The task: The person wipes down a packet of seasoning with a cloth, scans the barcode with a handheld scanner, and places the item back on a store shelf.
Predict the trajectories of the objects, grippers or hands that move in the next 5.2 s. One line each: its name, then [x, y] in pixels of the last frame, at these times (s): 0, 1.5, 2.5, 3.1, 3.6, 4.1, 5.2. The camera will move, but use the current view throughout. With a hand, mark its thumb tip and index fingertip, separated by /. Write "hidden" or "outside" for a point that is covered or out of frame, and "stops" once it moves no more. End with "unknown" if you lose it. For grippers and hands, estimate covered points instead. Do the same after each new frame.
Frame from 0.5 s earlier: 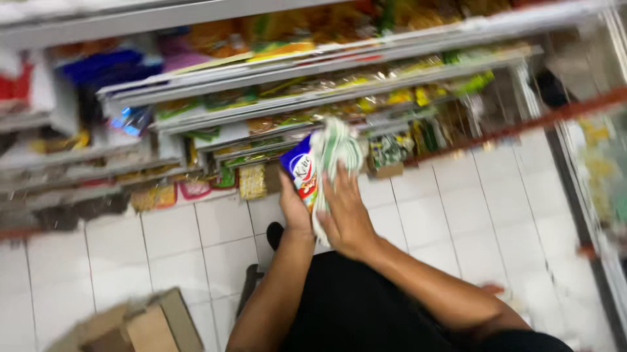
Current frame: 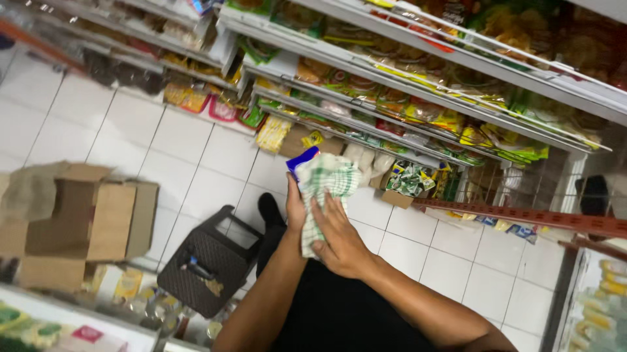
blue Kobe seasoning packet: [307, 176] hidden [225, 192] [221, 202] [189, 211] [152, 211] [199, 204]
green and white checked cloth: [326, 191] [239, 192] [234, 180] [237, 171] [243, 172] [209, 173] [215, 193]
left hand: [293, 177]/[323, 163] [233, 192]/[259, 175] [208, 181]/[236, 165] [197, 185]/[238, 169] [156, 206]/[220, 180] [111, 211]/[177, 174] [183, 196]/[211, 175]
right hand: [315, 230]/[319, 191] [232, 232]/[233, 199] [224, 216]/[222, 183] [244, 187]/[241, 160] [252, 195]/[250, 183] [234, 193]/[239, 169] [222, 204]/[218, 188]

